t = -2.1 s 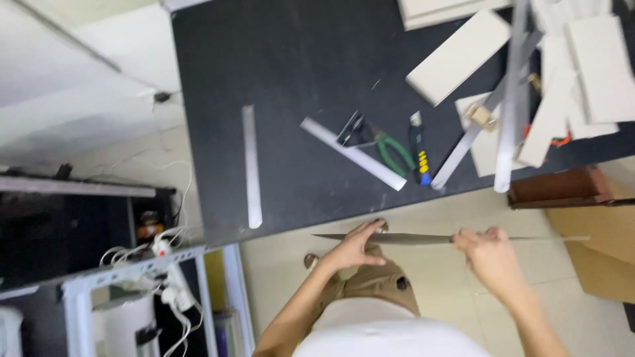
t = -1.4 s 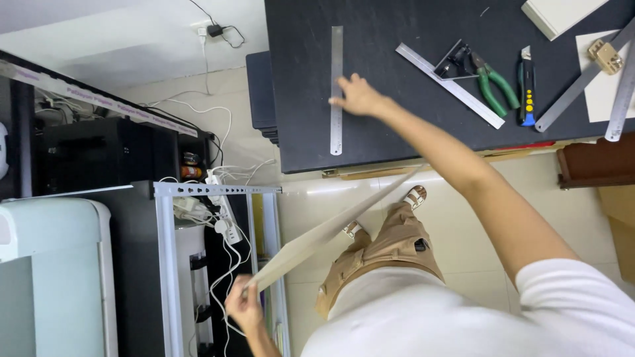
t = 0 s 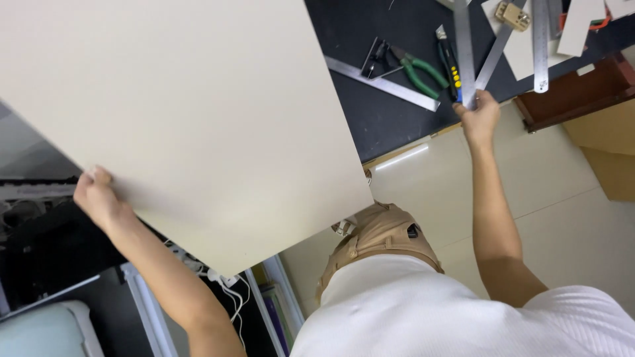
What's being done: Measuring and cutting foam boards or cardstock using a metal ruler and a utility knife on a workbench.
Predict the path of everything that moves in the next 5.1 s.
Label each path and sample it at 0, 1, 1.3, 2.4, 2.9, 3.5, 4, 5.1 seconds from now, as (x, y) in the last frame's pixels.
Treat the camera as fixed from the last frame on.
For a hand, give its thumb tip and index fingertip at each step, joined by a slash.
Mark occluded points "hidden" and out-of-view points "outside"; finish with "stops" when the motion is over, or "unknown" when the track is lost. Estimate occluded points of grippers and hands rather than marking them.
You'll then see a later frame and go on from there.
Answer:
large cream board: (189, 114) (262, 118) (267, 105) (283, 89) (285, 89) (291, 102) (287, 92) (287, 92)
short steel ruler: (464, 50) (489, 44) stops
combination square: (380, 75) (382, 70) (411, 35) (418, 48) stops
green-handled pliers: (419, 70) (419, 70) (454, 64) (449, 73) stops
blue and black utility knife: (449, 64) (449, 64) (449, 64) (449, 64) (449, 64) (449, 64) (449, 64) (463, 53)
steel ruler with wooden stop: (509, 20) (509, 20) (509, 20) (544, 9) (504, 6) (309, 99) (273, 129) (258, 127)
left hand: (101, 169)/(104, 179) (224, 201)/(206, 196) (226, 186)/(206, 184) (228, 167)/(214, 162) (227, 164)/(219, 161) (229, 169)/(218, 165) (272, 143)/(259, 134) (244, 138)/(242, 135)
right hand: (455, 104)/(466, 95) (369, 74)/(373, 55) (408, 40)/(417, 24) (542, 37)/(534, 34) (498, 36)/(488, 34) (309, 131)/(308, 121) (285, 159)/(279, 151) (464, 79)/(476, 62)

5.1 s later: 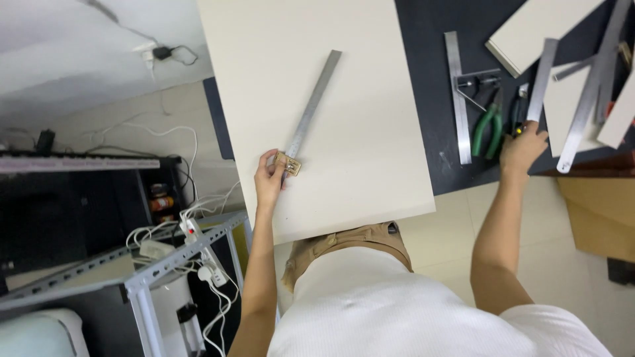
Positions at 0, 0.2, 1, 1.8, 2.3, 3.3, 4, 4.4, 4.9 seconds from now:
large cream board: (317, 109) (317, 109) (317, 109) (317, 109) (332, 99) (408, 130) (362, 87) (362, 87) (341, 102)
blue and black utility knife: (518, 114) (519, 122) (365, 77) (361, 71) (404, 201) (562, 159) (461, 72) (416, 119) (609, 116)
steel ruler with wooden stop: (297, 147) (297, 146) (202, 35) outside (188, 22) (164, 111) (243, 141) (384, 88) (590, 98)
left hand: (283, 158)/(278, 152) (284, 155)/(281, 152) (195, 37)/(188, 21) outside (167, 30)/(172, 38) (150, 121)/(153, 117) (226, 154)/(219, 142) (374, 115)/(368, 100) (240, 152)/(219, 151)
right hand: (508, 136)/(526, 124) (512, 131)/(525, 128) (359, 91)/(360, 83) (349, 84)/(355, 87) (385, 196)/(398, 197) (530, 162)/(533, 149) (434, 96)/(437, 87) (385, 142)/(400, 136) (587, 131)/(601, 127)

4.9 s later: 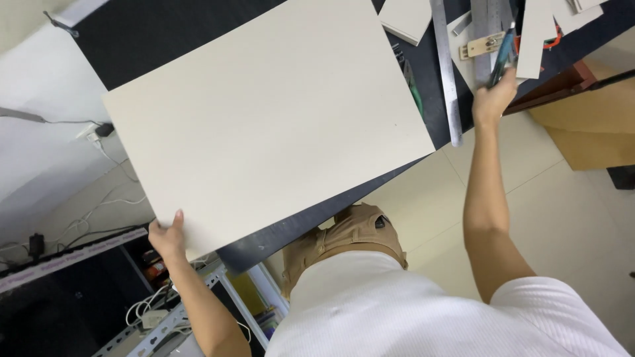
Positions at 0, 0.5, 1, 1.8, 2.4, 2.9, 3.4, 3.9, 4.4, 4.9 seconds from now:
large cream board: (268, 124) (225, 175) (272, 139) (273, 120) stops
combination square: hidden (375, 68) (402, 68) (168, 183) (141, 226) (198, 209) (203, 207) stops
blue and black utility knife: (502, 58) (363, 64) (389, 62) (170, 176) hidden hidden hidden hidden hidden hidden
steel ruler with wooden stop: (482, 45) (470, 67) stops
left hand: (181, 208)/(162, 214) (147, 281)/(133, 285) (182, 250)/(173, 251) (170, 183)/(161, 167) (122, 225)/(128, 214) (185, 205)/(186, 193) stops
right hand: (490, 78)/(498, 70) (359, 95)/(383, 78) (398, 91)/(404, 69) (164, 199)/(167, 190) (216, 148)/(223, 132) (263, 161)/(268, 145) (312, 189)/(314, 174) (325, 199)/(323, 182) (351, 214)/(349, 196) (252, 207)/(246, 185)

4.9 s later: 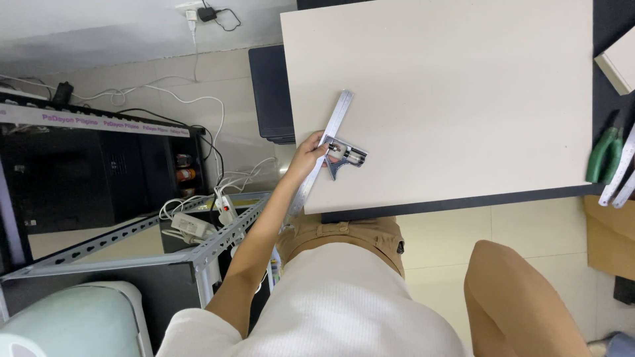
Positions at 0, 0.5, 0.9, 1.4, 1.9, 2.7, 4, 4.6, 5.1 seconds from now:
large cream board: (442, 99) (442, 99) (442, 99) (423, 107) (416, 109) (424, 69) (391, 107) (385, 107) (381, 98)
combination square: (332, 150) (330, 146) (411, 132) outside outside outside hidden hidden hidden
blue and black utility knife: hidden hidden (438, 162) outside outside outside (497, 42) (497, 13) (433, 5)
steel ruler with wooden stop: (626, 190) (626, 190) (626, 190) (626, 190) outside outside (297, 38) (286, 0) outside
left hand: (329, 145)/(332, 133) (329, 139)/(331, 128) (419, 139)/(411, 124) (335, 180)/(306, 183) (330, 205)/(315, 208) (364, 162)/(324, 162) (303, 32)/(291, 32) outside outside
right hand: (528, 194)/(521, 168) (600, 224)/(584, 174) (420, 182)/(425, 174) outside outside (621, 163)/outside (482, 59)/(484, 64) (477, 22)/(483, 18) (422, 11)/(429, 17)

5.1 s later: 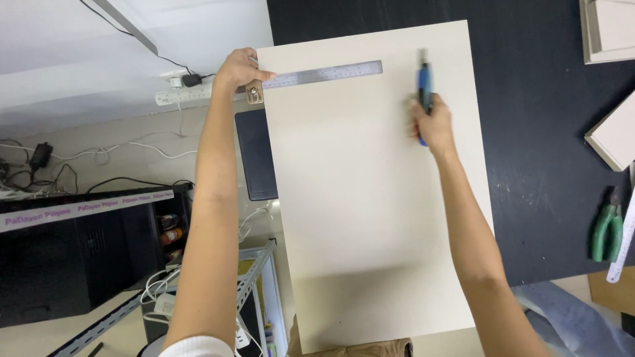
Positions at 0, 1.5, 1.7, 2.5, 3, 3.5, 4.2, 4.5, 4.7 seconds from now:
large cream board: (377, 183) (381, 188) (381, 204) (386, 216) (376, 189) (382, 177) (382, 177) (382, 177) (381, 189)
blue and black utility knife: (424, 96) (522, 246) (515, 241) (516, 242) (520, 210) (500, 150) (405, 173) (445, 198) (516, 236)
steel ruler with wooden stop: (273, 81) (285, 198) (291, 223) (290, 213) (285, 159) (286, 157) (285, 159) (288, 171) (296, 222)
left hand: (275, 78)/(263, 65) (290, 191)/(275, 170) (293, 214)/(278, 192) (290, 203)/(275, 184) (288, 156)/(269, 130) (294, 153)/(282, 132) (291, 153)/(279, 137) (291, 166)/(282, 144) (297, 212)/(286, 192)
right hand: (413, 102)/(421, 107) (502, 243)/(514, 252) (494, 239)/(508, 243) (497, 239)/(501, 238) (500, 210)/(507, 208) (481, 162)/(494, 160) (410, 192)/(409, 160) (436, 206)/(460, 186) (490, 243)/(512, 251)

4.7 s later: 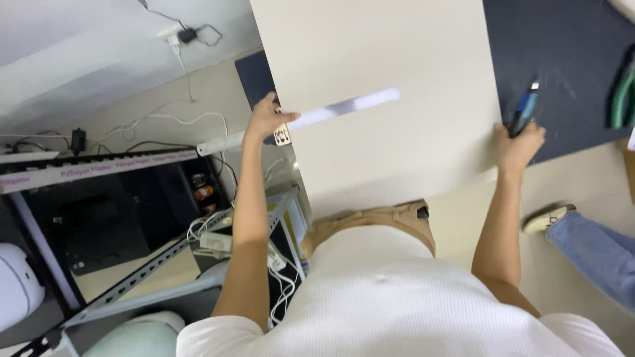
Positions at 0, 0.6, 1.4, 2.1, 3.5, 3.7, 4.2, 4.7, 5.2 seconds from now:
large cream board: (382, 89) (397, 128) (397, 128) (397, 128) (391, 59) (399, 57) (404, 67) (390, 68) (390, 68)
blue and black utility knife: (524, 109) (457, 167) (456, 198) (557, 141) outside (633, 78) (449, 76) (434, 41) (420, 15)
steel ruler with wooden stop: (298, 121) (325, 193) (320, 193) (523, 95) outside stops
long steel ruler: hidden hidden hidden outside outside outside (392, 43) (390, 37) (385, 27)
left hand: (300, 115)/(287, 100) (326, 188)/(312, 173) (318, 185)/(303, 169) (525, 129)/(509, 103) (351, 158)/(331, 163) (359, 151)/(342, 158) (349, 158)/(339, 163) (379, 60)/(366, 36) (388, 46)/outside
right hand: (498, 122)/(521, 126) (453, 182)/(468, 164) (453, 211)/(463, 182) (523, 148)/(531, 154) outside (590, 78)/(627, 72) (430, 91)/(439, 81) (438, 63)/(441, 27) (431, 40)/(422, 6)

